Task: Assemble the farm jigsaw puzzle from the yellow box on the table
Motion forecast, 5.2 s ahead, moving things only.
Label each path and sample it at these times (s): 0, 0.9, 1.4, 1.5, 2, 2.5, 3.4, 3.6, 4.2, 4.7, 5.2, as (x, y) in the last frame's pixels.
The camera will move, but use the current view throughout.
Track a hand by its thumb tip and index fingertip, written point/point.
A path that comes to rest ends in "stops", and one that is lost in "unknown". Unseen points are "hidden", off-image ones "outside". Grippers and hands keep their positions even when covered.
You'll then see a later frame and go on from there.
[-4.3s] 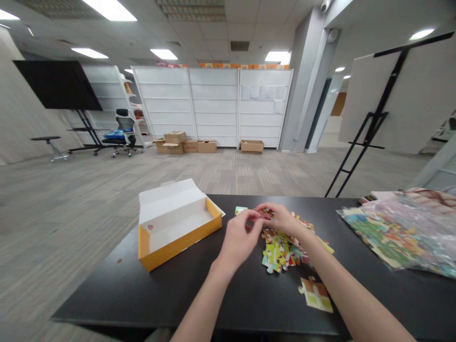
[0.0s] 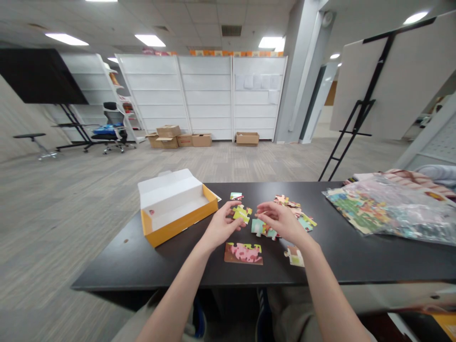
yellow-green puzzle piece: (242, 215) (243, 222) (248, 225) (246, 221) (291, 198) (319, 218) (322, 220) stops
sky blue and green puzzle piece: hidden hidden hidden hidden (269, 225) (269, 225) (269, 225) (270, 224) (270, 221) (260, 197) (271, 201)
pale blue edge puzzle piece: (257, 226) (257, 226) (257, 226) (257, 226) (257, 226) (257, 226) (257, 226) (257, 226) (251, 215) (243, 219) (240, 214)
left hand: (247, 219)/(242, 205) (242, 228)/(240, 214) (248, 219)/(248, 208) (248, 217)/(247, 205) (243, 225)/(244, 216) (244, 264)/(249, 249) (249, 253)/(250, 238) (249, 240)/(251, 227) (254, 227)/(259, 219) (254, 229)/(248, 212) (244, 226)/(244, 209)
right hand: (258, 216)/(256, 209) (259, 232)/(257, 223) (249, 220)/(247, 216) (246, 221)/(244, 216) (294, 199)/(293, 197) (329, 218)/(325, 217) (273, 233)/(274, 225) (271, 235)/(272, 220) (272, 224)/(277, 214) (261, 197)/(263, 195) (271, 198)/(272, 198)

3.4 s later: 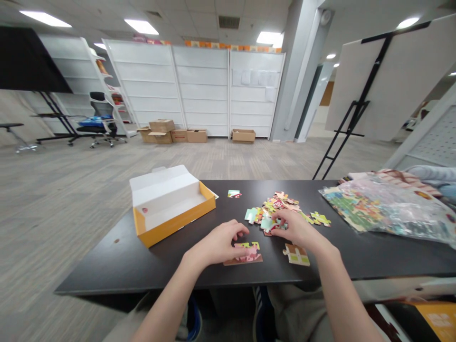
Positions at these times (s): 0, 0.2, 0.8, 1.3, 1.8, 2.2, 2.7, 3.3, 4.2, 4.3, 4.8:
sky blue and green puzzle piece: (268, 223) (269, 223) (270, 220) (259, 195) (270, 200) (269, 202) (282, 191) (306, 213) (311, 224) (311, 224) hidden
pale blue edge puzzle piece: (252, 215) (252, 215) (251, 214) (243, 218) (240, 213) (235, 215) (229, 217) (223, 220) stops
red barn window puzzle piece: hidden hidden hidden hidden (253, 219) (253, 219) (250, 219) hidden hidden hidden (232, 217)
brown cow puzzle piece: hidden hidden hidden (272, 228) (272, 228) (272, 228) (272, 228) (272, 228) (265, 225) (257, 221) hidden
teal puzzle piece with red tip: hidden hidden (296, 224) (296, 224) (296, 224) (296, 224) (296, 224) (296, 224) (324, 239) (326, 240) (315, 241)
left hand: (249, 252)/(249, 237) (248, 239)/(249, 226) (253, 225)/(257, 217) (253, 227)/(246, 210) (242, 225)/(242, 208) (236, 221)/(237, 213) (246, 223)/(247, 214) (258, 224)/(260, 216) (258, 223)/(257, 217) (254, 222)/(253, 215) (269, 234)/(269, 227)
right hand: (271, 231)/(272, 223) (270, 233)/(270, 218) (271, 222)/(276, 213) (260, 196)/(262, 193) (270, 197)/(271, 197) (268, 197)/(268, 198) (283, 185)/(283, 187) (298, 204)/(302, 209) (310, 231)/(310, 221) (312, 232)/(312, 222) (299, 233)/(294, 224)

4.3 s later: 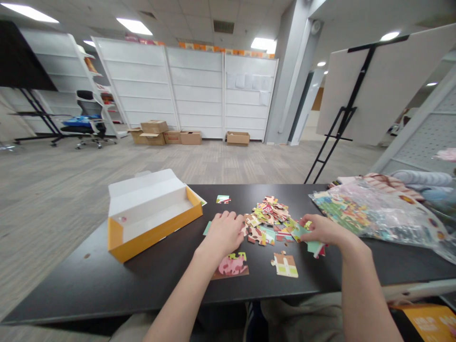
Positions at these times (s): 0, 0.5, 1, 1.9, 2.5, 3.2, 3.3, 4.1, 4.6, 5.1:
sky blue and green puzzle piece: (301, 231) hidden hidden (304, 229) (306, 222) (306, 220) (306, 220) (314, 219) stops
brown cow puzzle piece: (246, 229) hidden hidden (231, 227) stops
teal puzzle piece with red tip: (316, 248) (305, 250) (302, 246) (323, 247) stops
left hand: (242, 230)/(242, 223) (257, 244)/(258, 236) (241, 232)/(246, 232) (265, 237)/(264, 231) (265, 239)/(261, 232) (265, 240)/(262, 233) (265, 241)/(262, 232) (256, 246)/(257, 239) stops
right hand: (302, 239)/(302, 228) (288, 241)/(284, 232) (285, 235)/(288, 236) (307, 242)/(309, 236) (307, 239)/(307, 234) (306, 236)/(308, 231) (305, 233)/(307, 230) (275, 208)/(275, 207) (283, 203)/(278, 201) (266, 209)/(262, 207)

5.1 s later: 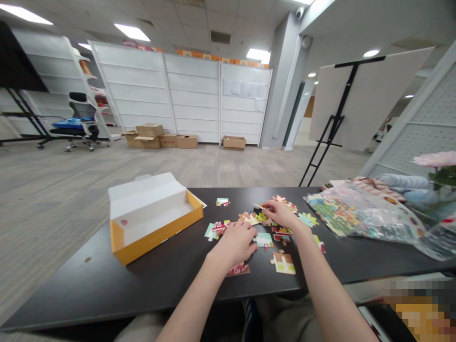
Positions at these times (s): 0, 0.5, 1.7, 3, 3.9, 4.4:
cream fence puzzle piece: (247, 218) (247, 218) (251, 220) (277, 264) stops
left hand: (257, 245)/(255, 240) (256, 243)/(256, 239) (244, 228)/(249, 217) (277, 271)/(278, 265) (274, 271)/(274, 265) (274, 273)/(274, 270)
right hand: (263, 211)/(260, 209) (268, 208)/(263, 202) (289, 267)/(285, 249) (291, 264)/(284, 258) (291, 267)/(282, 256) (288, 261)/(281, 256)

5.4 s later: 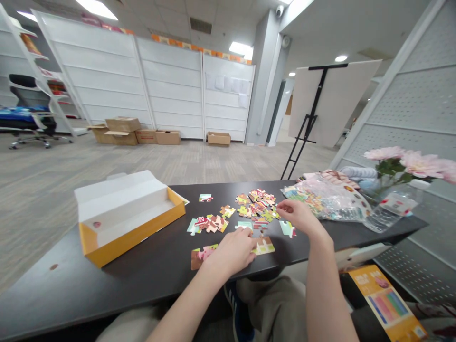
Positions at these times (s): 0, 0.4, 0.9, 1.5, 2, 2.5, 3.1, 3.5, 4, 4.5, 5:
light blue puzzle piece with red mark: (244, 225) (244, 225) (245, 228) (202, 225) (170, 245) (174, 240) hidden hidden hidden hidden hidden
red barn roof puzzle piece: hidden hidden hidden hidden hidden (261, 207) (216, 199) (215, 198) (212, 197) stops
left hand: (254, 253)/(253, 250) (246, 230)/(248, 229) (240, 232)/(239, 227) (199, 232)/(196, 230) (166, 251)/(163, 248) (185, 238)/(183, 236) (201, 225)/(197, 226) (199, 225)/(195, 225) (198, 228)/(195, 229) stops
right hand: (277, 210)/(277, 213) (271, 209)/(270, 213) (277, 208)/(276, 212) (271, 205)/(270, 206) (257, 207)/(263, 211) (259, 210)/(267, 209) (221, 202)/(221, 197) (220, 199)/(216, 198) (216, 199)/(213, 199) stops

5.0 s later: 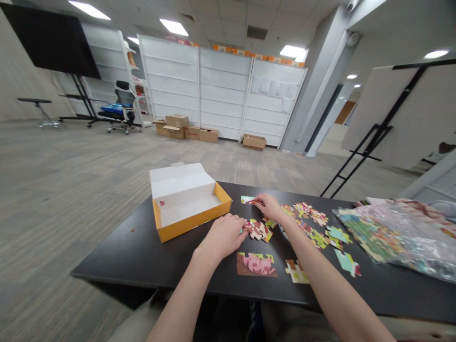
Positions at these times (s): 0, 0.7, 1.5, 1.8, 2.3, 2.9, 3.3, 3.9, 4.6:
teal puzzle piece with red tip: (348, 263) (347, 259) (275, 196) (270, 198) (267, 198) (263, 202) (260, 202) (269, 203) (269, 203)
right hand: (256, 203)/(253, 202) (339, 259)/(356, 269) (278, 197)/(281, 197) (273, 199)/(276, 200) (269, 197)/(272, 201) (269, 199)/(271, 201) (259, 205)/(257, 204) (297, 199)/(305, 200) (297, 211)/(304, 212)

